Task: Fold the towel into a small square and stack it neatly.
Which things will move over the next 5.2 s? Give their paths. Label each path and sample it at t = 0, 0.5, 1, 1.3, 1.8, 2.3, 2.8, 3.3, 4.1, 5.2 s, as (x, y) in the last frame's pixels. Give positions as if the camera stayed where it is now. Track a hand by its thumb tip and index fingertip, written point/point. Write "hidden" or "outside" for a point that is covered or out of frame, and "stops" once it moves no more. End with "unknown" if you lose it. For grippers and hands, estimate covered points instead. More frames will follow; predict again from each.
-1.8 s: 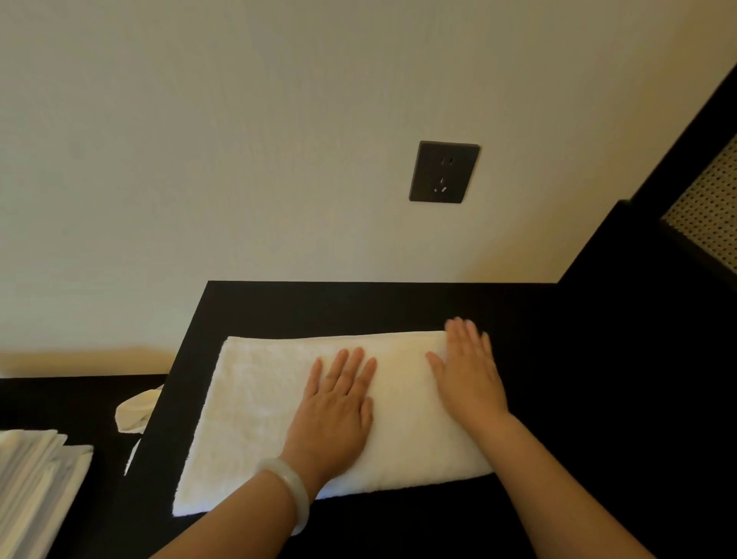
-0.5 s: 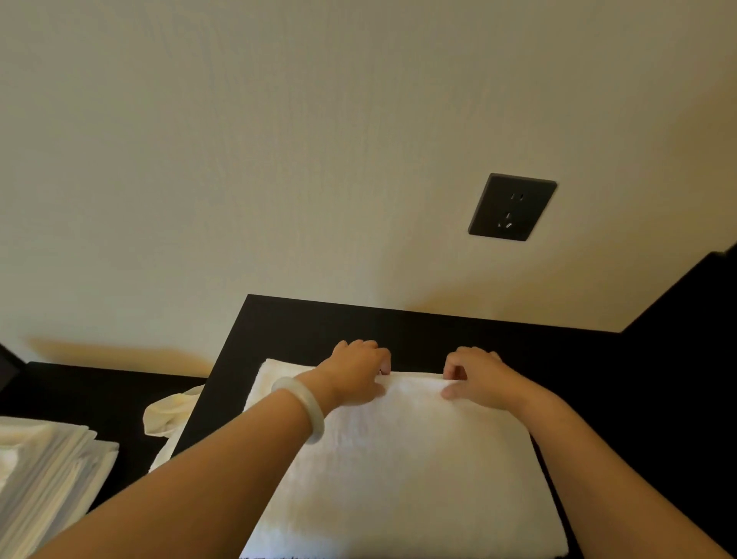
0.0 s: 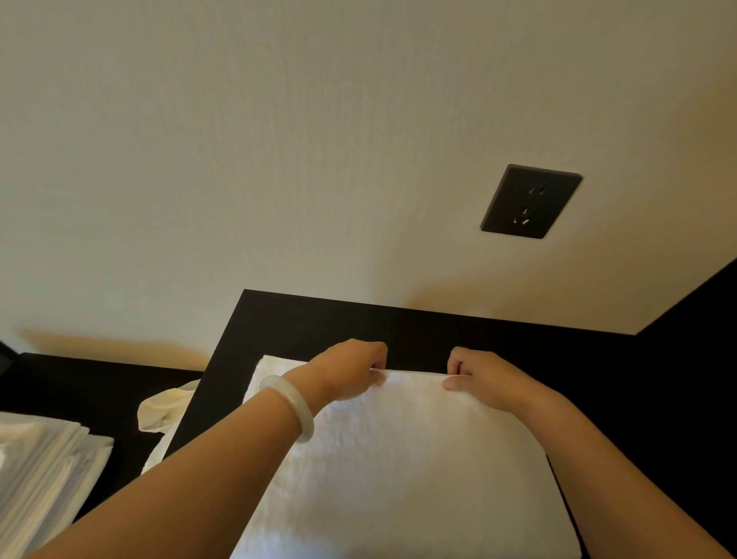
wide white folded towel: (401, 461) (397, 456) (392, 472) (392, 472) (392, 472) (392, 472) (392, 472) (392, 472) (392, 472) (246, 491)
left hand: (382, 375)/(383, 370) (359, 368)/(343, 364) (292, 349)/(277, 342) (333, 408)/(321, 372) (337, 489)/(331, 417) (247, 494)/(222, 437) (238, 524)/(227, 533) (216, 520)/(222, 523) (339, 509)/(344, 427) (102, 439)/(113, 434)
right hand: (442, 382)/(452, 383) (449, 364)/(474, 366) (431, 390)/(443, 346) (454, 400)/(468, 359) (461, 455)/(472, 405) (505, 485)/(535, 439) (359, 476)/(369, 415) (235, 423)/(246, 374) (546, 494)/(568, 464) (375, 379)/(371, 371)

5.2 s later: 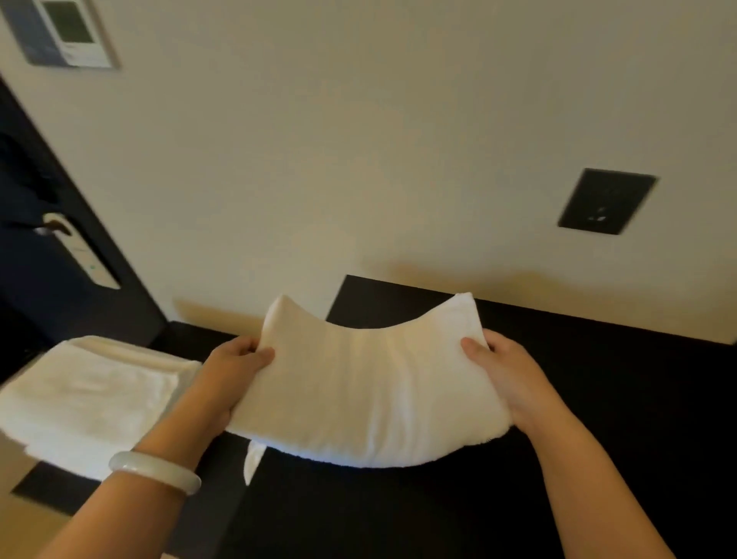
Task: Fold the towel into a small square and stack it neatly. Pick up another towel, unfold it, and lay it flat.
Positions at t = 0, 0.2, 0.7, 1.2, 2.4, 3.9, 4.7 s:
wide white folded towel: (371, 392) (299, 389) (120, 412) (151, 407) (162, 370) stops
small white terry towel: hidden hidden hidden hidden hidden (253, 234) (448, 318)
crumpled off-white towel: (274, 387) (274, 387) (274, 387) (274, 387) (274, 387) (245, 199) (406, 289)
left hand: (275, 349)/(278, 349) (193, 347)/(201, 350) outside (26, 365)/(36, 368) (131, 376)/(146, 353) (227, 222)/(261, 215) (418, 317)/(410, 282)
right hand: (463, 334)/(459, 330) (373, 325)/(373, 320) (148, 365)/(153, 364) (154, 395)/(178, 393) (198, 391)/(235, 368) (236, 253)/(255, 238) (489, 342)/(494, 324)

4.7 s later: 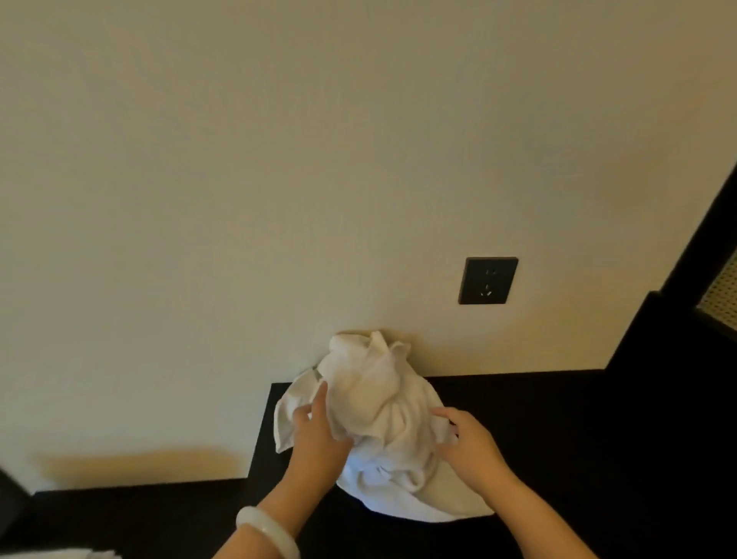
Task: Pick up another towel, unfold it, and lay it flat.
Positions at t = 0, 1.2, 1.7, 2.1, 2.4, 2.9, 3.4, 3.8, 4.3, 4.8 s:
small white terry towel: (386, 415) (494, 439) (520, 465) (537, 458) (575, 392) (661, 379) (521, 471) (509, 476) (556, 457) (546, 488)
crumpled off-white towel: (340, 398) (487, 438) stops
left hand: (357, 422)/(342, 385) (443, 393)/(437, 361) (446, 427)/(463, 412) (482, 422)/(485, 376) (497, 318)/(503, 323) (569, 315)/(566, 322) (424, 405)/(422, 400) (400, 486)/(380, 469) (495, 407)/(491, 367) (507, 474)/(509, 454)
right hand: (430, 432)/(429, 408) (599, 419)/(590, 411) (479, 393)/(466, 363) (499, 390)/(494, 387) (583, 279)/(595, 271) (639, 232)/(661, 221) (550, 365)/(534, 352) (562, 437)/(557, 434) (539, 372)/(555, 383) (559, 455)/(562, 463)

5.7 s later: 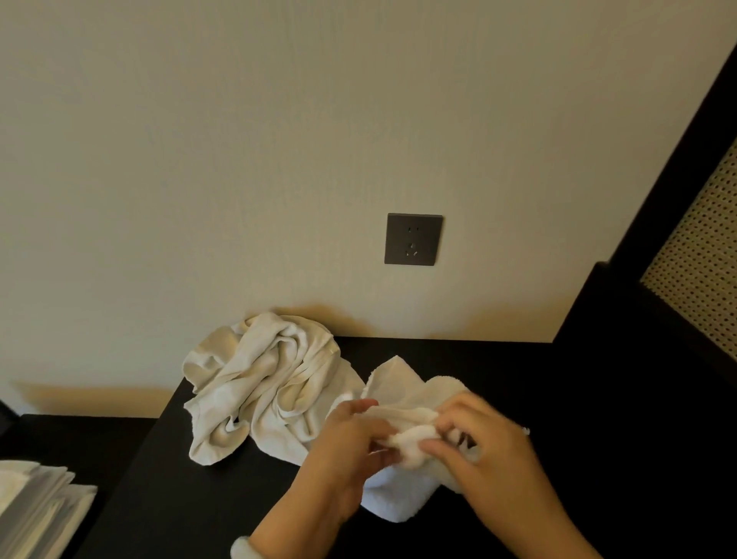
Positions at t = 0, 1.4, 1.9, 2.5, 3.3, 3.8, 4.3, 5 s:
small white terry towel: (409, 440) (394, 323) (409, 366) (440, 350) (443, 474) stops
left hand: (393, 438)/(384, 411) (250, 231)/(241, 232) (211, 231)/(216, 224) (308, 366)/(302, 364) outside/(348, 554) (356, 494)/(341, 454) (386, 427)/(375, 394) (406, 400)/(394, 368)
right hand: (418, 440)/(439, 452) (584, 276)/(592, 278) (610, 270)/(628, 255) (651, 416)/(659, 409) outside (500, 486)/(525, 447) (500, 410)/(524, 381) (480, 397)/(498, 367)

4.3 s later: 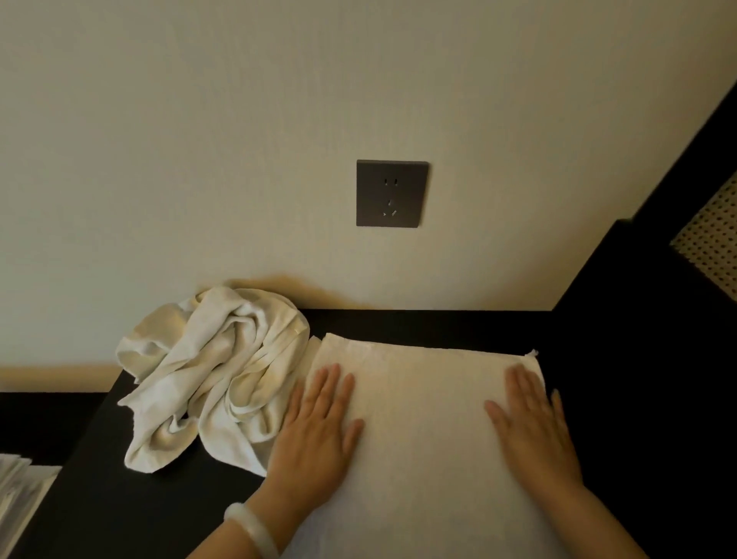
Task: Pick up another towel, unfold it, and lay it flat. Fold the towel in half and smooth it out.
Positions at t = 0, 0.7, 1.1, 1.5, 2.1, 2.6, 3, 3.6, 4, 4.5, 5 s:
small white terry towel: (424, 449) (424, 449) (424, 449) (424, 449) (431, 487) (443, 462) (437, 451) (430, 447) (453, 471) stops
left hand: (360, 417)/(349, 378) (382, 390)/(370, 350) (387, 537)/(400, 472) outside/(343, 554) outside (336, 405)/(323, 407) (320, 367)/(313, 386) (316, 369)/(314, 392) (424, 433)/(429, 407) (422, 431)/(425, 395) (427, 453)/(434, 404)
right hand: (491, 394)/(520, 359) (468, 382)/(490, 344) (428, 506)/(435, 444) outside outside (551, 460)/(552, 449) (547, 408)/(543, 402) (546, 398)/(539, 397) (441, 400)/(442, 374) (503, 423)/(537, 392) (523, 444)/(539, 406)

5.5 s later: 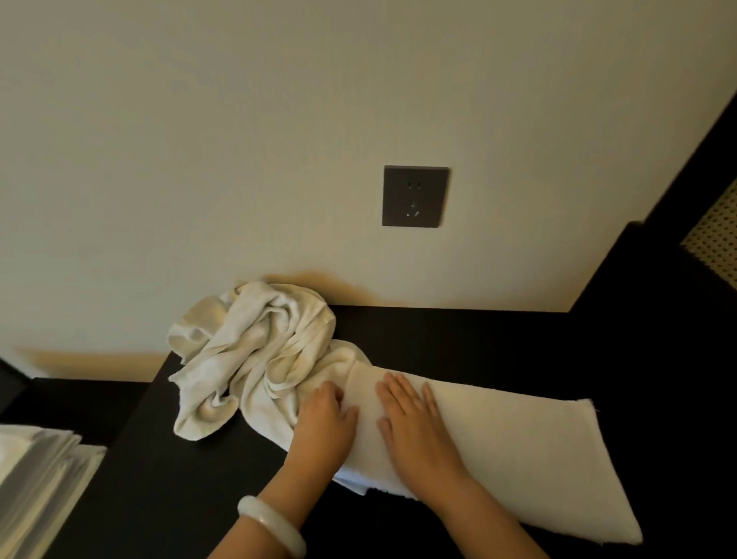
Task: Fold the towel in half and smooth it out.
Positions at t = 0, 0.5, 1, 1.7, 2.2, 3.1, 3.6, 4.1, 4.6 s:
small white terry towel: (484, 449) (484, 449) (484, 449) (484, 449) (474, 466) outside outside outside outside
left hand: (354, 402)/(343, 396) (353, 440)/(336, 453) (400, 412)/(394, 383) (406, 425)/(383, 374) (349, 405)/(322, 415) outside outside outside outside
right hand: (382, 412)/(377, 372) (358, 420)/(359, 369) (361, 416)/(383, 358) (540, 431)/(565, 395) (572, 465)/(585, 466) (187, 441)/(198, 419) outside outside outside

